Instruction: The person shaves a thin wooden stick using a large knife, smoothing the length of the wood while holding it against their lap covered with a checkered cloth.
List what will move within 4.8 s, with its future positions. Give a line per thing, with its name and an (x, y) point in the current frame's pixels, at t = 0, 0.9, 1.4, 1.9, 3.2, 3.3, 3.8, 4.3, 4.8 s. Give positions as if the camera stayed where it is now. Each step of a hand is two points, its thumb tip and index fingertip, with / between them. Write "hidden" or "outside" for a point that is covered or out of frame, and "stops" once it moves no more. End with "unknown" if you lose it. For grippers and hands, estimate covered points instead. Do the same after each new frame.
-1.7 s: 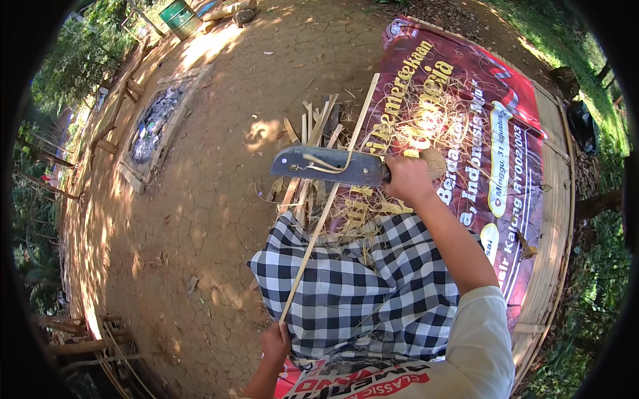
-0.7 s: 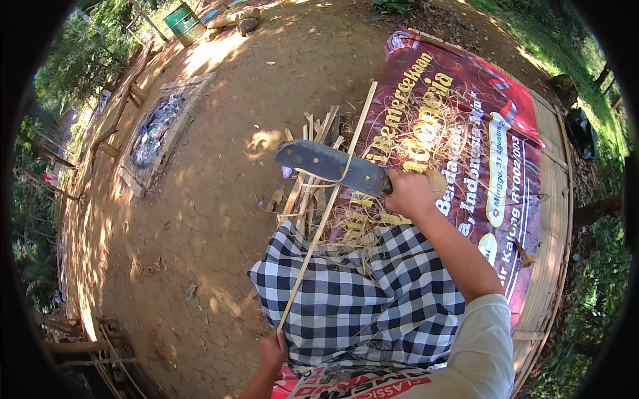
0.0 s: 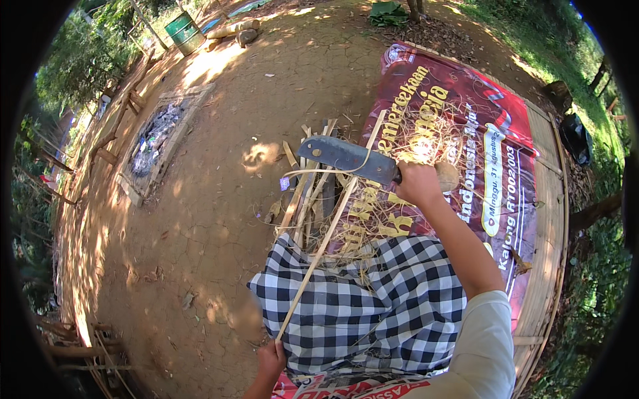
large knife with wooden handle: (371, 165) (381, 159) (379, 157) (354, 227) (408, 180) (401, 185) (342, 253) (368, 217) (343, 242)
thin wooden stick: (332, 225) (329, 223) (322, 218) (324, 214) (326, 246) (324, 252) (328, 234) (328, 241) (332, 227)
right hand: (397, 181)/(404, 171) (406, 179)/(413, 170) (411, 164)/(414, 155) (387, 215)/(385, 204) (418, 214)/(422, 210) (414, 218)/(418, 213) (373, 261)/(376, 249) (396, 227)/(402, 217) (373, 250)/(379, 239)

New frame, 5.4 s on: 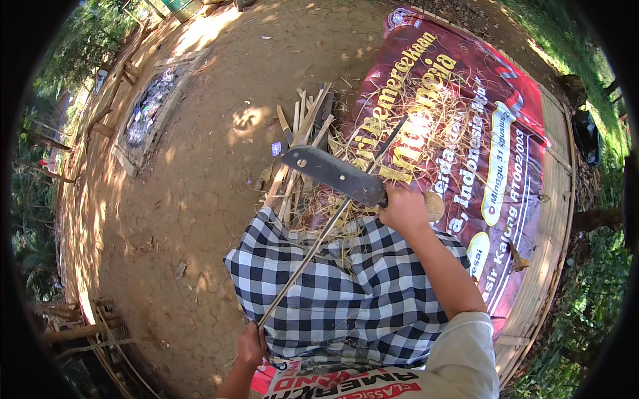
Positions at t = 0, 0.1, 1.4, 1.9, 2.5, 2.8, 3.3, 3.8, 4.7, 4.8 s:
large knife with wooden handle: (357, 185) (336, 206) (375, 167) (401, 152) (402, 143) (372, 171) (423, 143) (366, 170) (436, 143) (436, 143)
thin wooden stick: (332, 220) (331, 224) (332, 210) (336, 210) (331, 205) (332, 210) (335, 207) (318, 193) (321, 193) (325, 193)
right hand: (384, 206)/(389, 197) (368, 219)/(373, 207) (394, 198)/(402, 189) (417, 178)/(423, 174) (419, 175)/(424, 169) (394, 194)/(402, 186) (428, 168)/(436, 163) (398, 178)/(405, 169) (417, 172)/(417, 174) (414, 176)/(414, 175)

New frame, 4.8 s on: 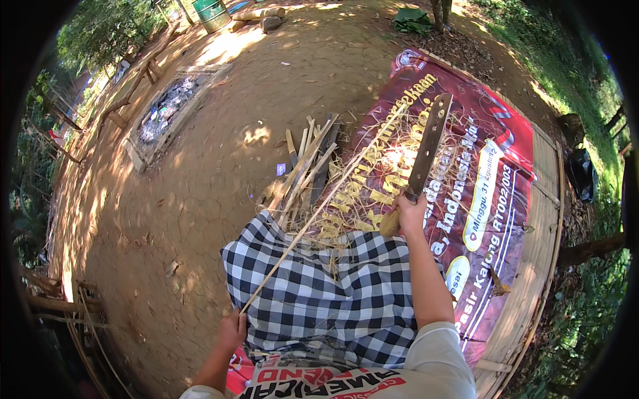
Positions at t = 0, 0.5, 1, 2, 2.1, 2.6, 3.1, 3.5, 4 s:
large knife with wooden handle: (420, 170) (378, 181) (380, 186) (368, 189) (374, 193) (360, 231) (388, 227) (385, 235) (395, 232)
thin wooden stick: (321, 208) (319, 222) (317, 233) (322, 249) (323, 246) (327, 253) (333, 265) (335, 271) (337, 270)
left hand: (243, 315)/(241, 317) (245, 321)/(243, 323) (248, 322)/(245, 331) (245, 317)/(241, 324) stops
right hand: (399, 197)/(399, 197) (379, 217)/(377, 213) (378, 218)/(381, 215) (367, 227)/(373, 226) (372, 229)/(379, 226) (365, 262)/(372, 262) (382, 260)/(391, 257) (381, 267)/(389, 262) (389, 269)/(395, 263)

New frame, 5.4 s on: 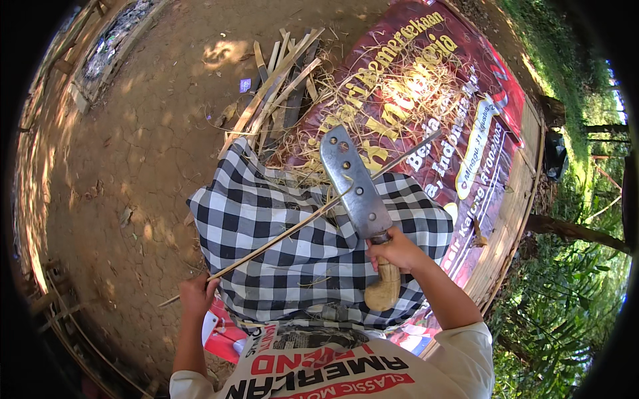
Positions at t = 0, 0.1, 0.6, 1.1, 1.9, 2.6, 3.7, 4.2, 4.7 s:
large knife with wooden handle: (366, 211) (372, 206) (372, 196) (349, 214) (446, 171) (415, 170) (371, 188) (394, 174) (415, 166)
thin wooden stick: (315, 215) (314, 215) (317, 208) (314, 208) (345, 195) (337, 197) (328, 178) (335, 181) (333, 173)
right hand: (371, 247)/(375, 238) (374, 248)/(377, 238) (374, 239)/(377, 230) (360, 257)/(363, 248) (420, 202)/(424, 207) (405, 205)/(411, 203) (379, 231)/(382, 226) (392, 218)/(394, 215) (397, 213)/(399, 209)

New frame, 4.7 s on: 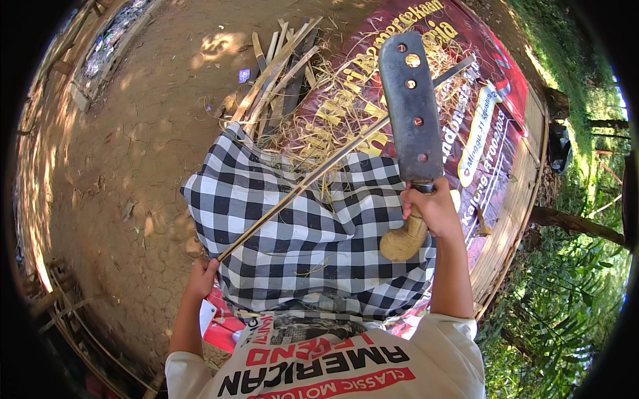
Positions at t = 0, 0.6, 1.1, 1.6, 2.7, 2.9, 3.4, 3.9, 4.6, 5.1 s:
large knife with wooden handle: (418, 150) (334, 198) (359, 178) (358, 176) (315, 192) (346, 155) (340, 144) (374, 111) (367, 86) (493, 85)
thin wooden stick: (334, 160) (338, 159) (325, 167) (324, 161) (326, 135) (334, 126) (330, 121) (308, 124) (294, 123) (311, 123)
right hand: (399, 199)/(402, 194) (351, 239)/(351, 235) (363, 222)/(363, 218) (350, 225)/(352, 221) (355, 206)/(362, 188) (388, 169)/(395, 153) (387, 160)/(386, 144) (401, 137)/(409, 121) (398, 112)/(403, 96) (473, 103)/(474, 107)

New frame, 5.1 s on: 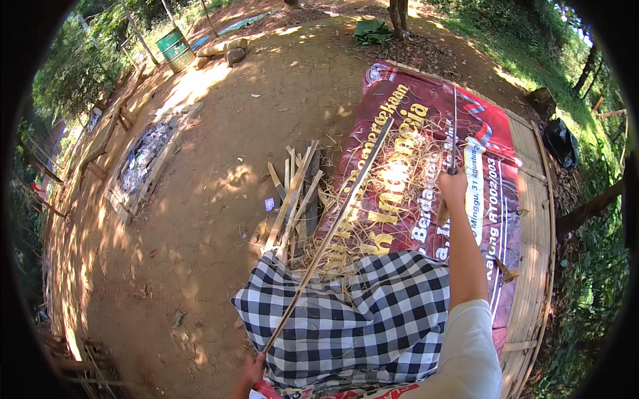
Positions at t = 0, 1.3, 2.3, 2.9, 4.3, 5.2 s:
large knife with wooden handle: (454, 148) (387, 183) (448, 176) (354, 222) (319, 291) (361, 231)
thin wooden stick: (326, 240) (316, 272) (314, 264) (304, 270) (325, 275) (319, 280)
left hand: (261, 351)/(261, 366) (264, 365)/(262, 368) (262, 366)/(263, 378) (260, 370)/(261, 377) (265, 369)/(265, 375) (266, 370)/(263, 377)
right hand: (444, 174)/(448, 176) (406, 201)/(409, 194) (452, 206)/(456, 204) (379, 235)/(380, 229) (351, 304)/(352, 290) (384, 245)/(388, 238)

